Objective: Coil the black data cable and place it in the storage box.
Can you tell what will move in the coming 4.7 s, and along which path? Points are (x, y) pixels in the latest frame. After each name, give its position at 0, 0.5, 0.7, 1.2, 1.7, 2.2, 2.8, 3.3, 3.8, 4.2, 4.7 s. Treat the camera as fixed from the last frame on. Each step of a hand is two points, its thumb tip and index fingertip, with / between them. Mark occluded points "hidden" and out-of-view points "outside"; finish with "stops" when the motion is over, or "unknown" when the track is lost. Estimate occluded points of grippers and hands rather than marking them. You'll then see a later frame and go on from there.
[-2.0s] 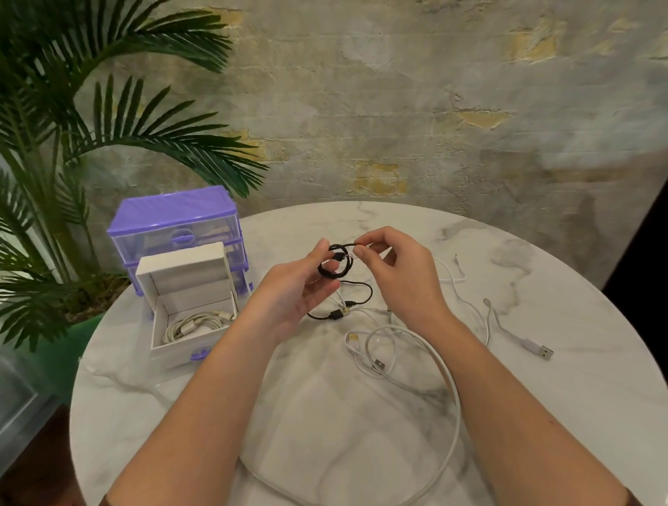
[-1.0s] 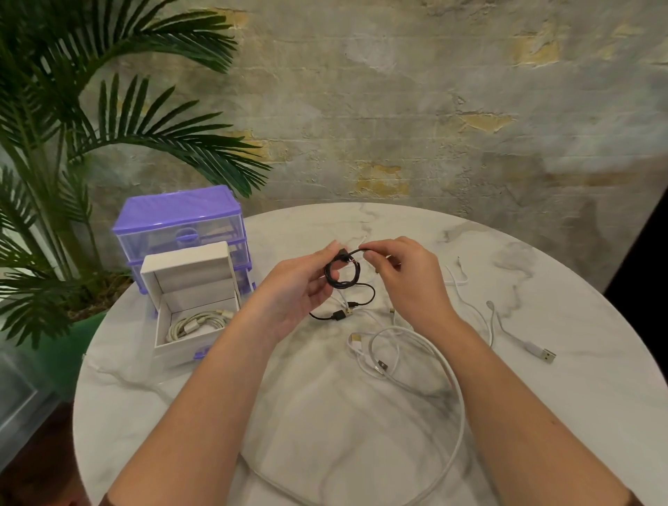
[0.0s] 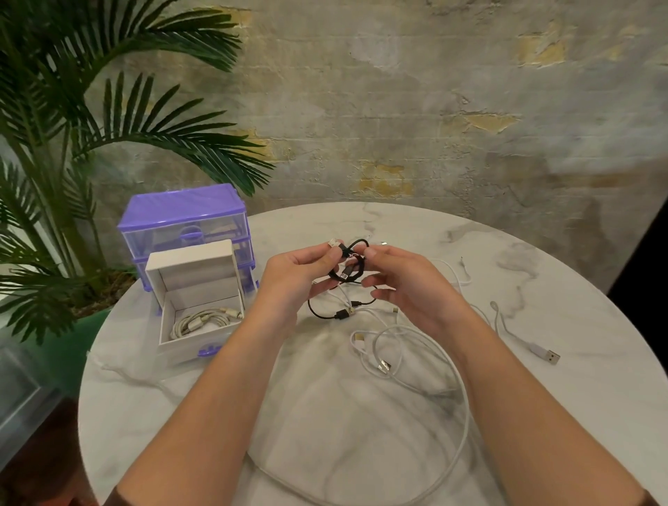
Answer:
longer black data cable: (348, 263) (350, 261) (339, 260) (347, 257) (340, 259) (347, 258) (352, 258) (355, 257) (358, 254) (353, 253) (349, 247)
left hand: (340, 249)/(340, 244) (338, 246)/(340, 241) (329, 242)/(330, 239) (335, 240)/(343, 242) (328, 239)/(336, 240) (334, 249)/(345, 243) (337, 252)/(344, 245) (340, 256)/(345, 246) (340, 254)/(343, 241) (337, 250)/(337, 243) (337, 256)/(344, 247)
right hand: (363, 251)/(351, 250) (348, 280)/(354, 256) (344, 299)/(345, 277) (350, 270)/(353, 272) (349, 281)/(355, 273) (353, 268)/(347, 273) (355, 267)/(346, 263) (356, 260)/(345, 263) (348, 256)/(339, 261) (349, 269)/(346, 267) (358, 256)/(348, 249)

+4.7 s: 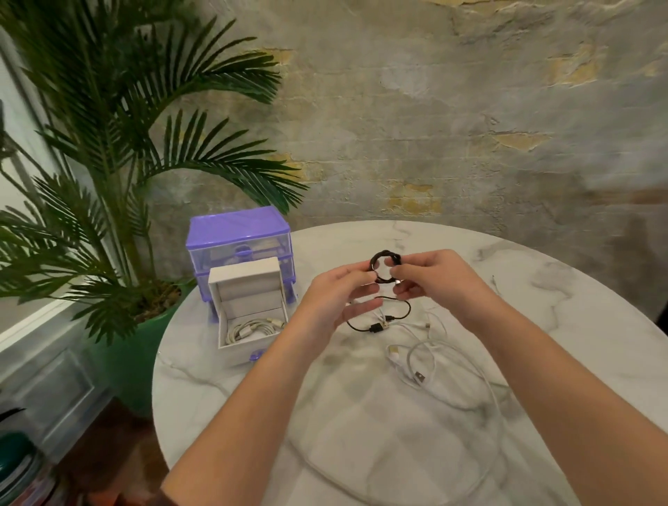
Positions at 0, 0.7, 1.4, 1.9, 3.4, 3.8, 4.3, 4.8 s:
longer black data cable: (385, 266) (269, 286) (248, 325) (253, 329) stops
short black data cable: (384, 317) (384, 317) (384, 317) (384, 317) (383, 283) (389, 272) (375, 255) (355, 270)
left hand: (374, 274)/(380, 266) (259, 283)/(267, 292) (245, 314)/(231, 321) (250, 301)/(246, 307) (364, 276)/(360, 257) (344, 254)/(347, 250) (330, 253)/(338, 256) (310, 257)/(317, 258)
right hand: (393, 274)/(384, 268) (280, 288)/(282, 273) (244, 315)/(265, 321) (273, 302)/(274, 309) (426, 284)/(425, 287) (414, 301)/(401, 280) (409, 267)/(400, 270) (398, 283)/(395, 287)

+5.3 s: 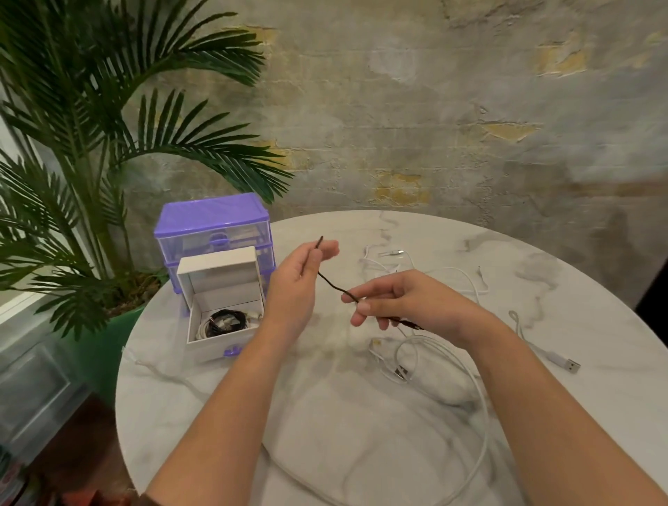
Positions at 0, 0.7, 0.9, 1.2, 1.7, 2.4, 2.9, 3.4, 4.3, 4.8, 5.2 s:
short black data cable: (337, 288) (355, 278) (361, 287) (369, 282) (363, 290) (360, 288) (363, 286) (362, 282) (356, 283) (366, 283) (368, 288)
left hand: (318, 248)/(336, 244) (337, 265)/(348, 285) (350, 271)/(364, 289) (355, 268)/(370, 289) (347, 267)/(354, 290) (345, 270)/(353, 272) (347, 271)/(353, 274) (352, 265)/(357, 264) (352, 269)/(354, 271) (356, 271)/(360, 270) (359, 272)/(363, 276)
right hand: (356, 305)/(343, 301) (370, 273)/(358, 268) (363, 270)/(356, 269) (377, 260)/(376, 262) (364, 269)/(355, 266) (367, 268)/(359, 272) (365, 263)/(358, 263) (370, 268)/(368, 266) (362, 273)/(361, 282) (373, 268)/(366, 272) (374, 270)/(369, 273)

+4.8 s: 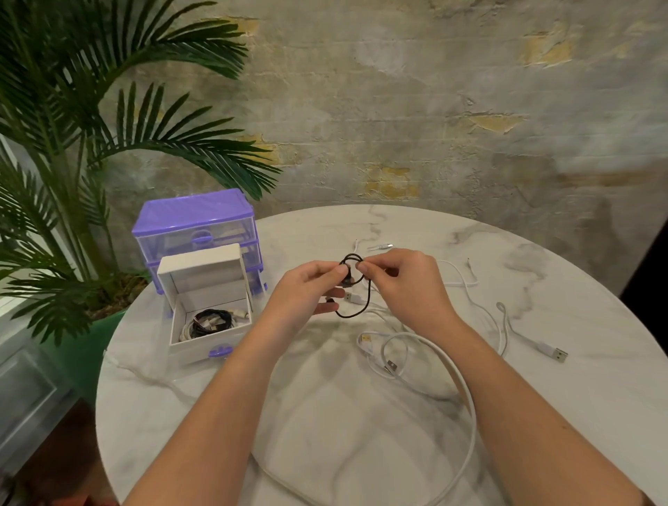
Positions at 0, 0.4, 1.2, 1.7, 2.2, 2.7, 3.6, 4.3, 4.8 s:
short black data cable: (354, 278) (357, 283) (334, 243) (357, 261) (335, 259) (328, 255) (348, 271) (353, 270) (338, 265)
left hand: (344, 266)/(348, 265) (347, 267)/(351, 271) (318, 245)/(322, 248) (344, 259)/(347, 264) (321, 245)/(323, 248) (309, 238)/(313, 240) (334, 261)/(344, 260) (340, 266)/(350, 265) (320, 252)/(333, 256)
right hand: (361, 263)/(354, 267) (362, 264)/(357, 267) (371, 254)/(365, 254) (363, 254)/(350, 241) (339, 309)/(340, 269) (339, 306)/(329, 292) (370, 257)/(369, 250) (347, 271)/(346, 263) (341, 304)/(354, 261)

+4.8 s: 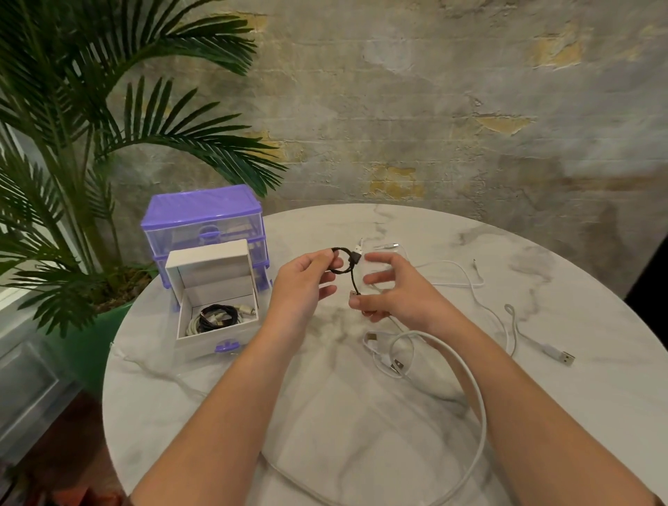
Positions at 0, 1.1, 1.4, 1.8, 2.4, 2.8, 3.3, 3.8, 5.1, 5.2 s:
short black data cable: (345, 263) (344, 273) (347, 275) (349, 268) (347, 266) (363, 268) (360, 265) (345, 254) (198, 299) (197, 301)
left hand: (328, 250)/(341, 254) (344, 248)/(348, 259) (343, 253)/(350, 266) (336, 247)/(345, 260) (335, 246)/(342, 253) (349, 253)/(343, 256) (350, 263)/(357, 265) (336, 250)/(340, 252) (180, 309)/(178, 301) (181, 308)/(177, 300)
right hand: (348, 302)/(361, 260) (363, 270)/(354, 264) (372, 274)/(357, 267) (363, 269)/(357, 258) (343, 284)/(342, 273) (365, 271)/(360, 260) (362, 266)/(365, 267) (359, 259)/(353, 245) (227, 281)/(231, 296) (227, 280)/(234, 293)

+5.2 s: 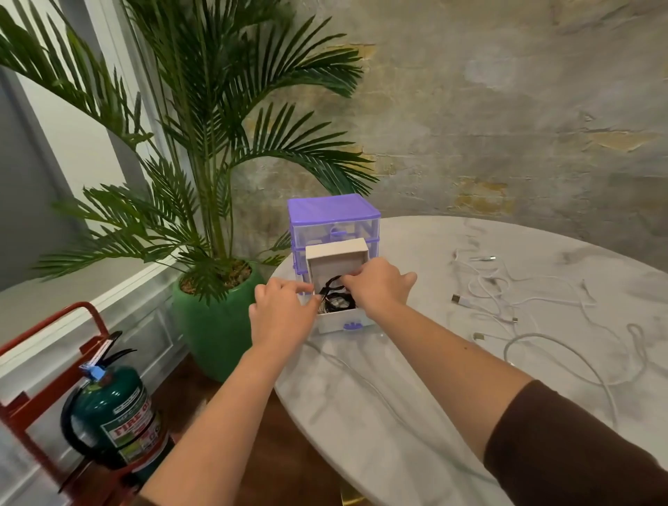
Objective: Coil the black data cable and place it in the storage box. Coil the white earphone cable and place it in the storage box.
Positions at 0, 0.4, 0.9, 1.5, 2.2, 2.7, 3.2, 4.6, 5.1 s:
thin white USB cable: (495, 339) (495, 339) (495, 339) (495, 339) (484, 311) (494, 294) (479, 289) (464, 277) (525, 237)
left hand: (318, 290)/(312, 284) (317, 290)/(310, 288) (333, 280)/(326, 276) (465, 299)/(463, 303) (458, 290)/(452, 297) (434, 264)/(443, 266) (407, 242)/(411, 271) (380, 231)/(394, 245) (427, 256)/(448, 267)
right hand: (351, 272)/(354, 284) (354, 281)/(355, 296) (379, 276)/(376, 283) (497, 280)/(503, 290) (515, 319)/(506, 300) (558, 306)/(538, 289) (560, 279)/(551, 272) (511, 309)/(507, 311) (567, 234)/(553, 239)

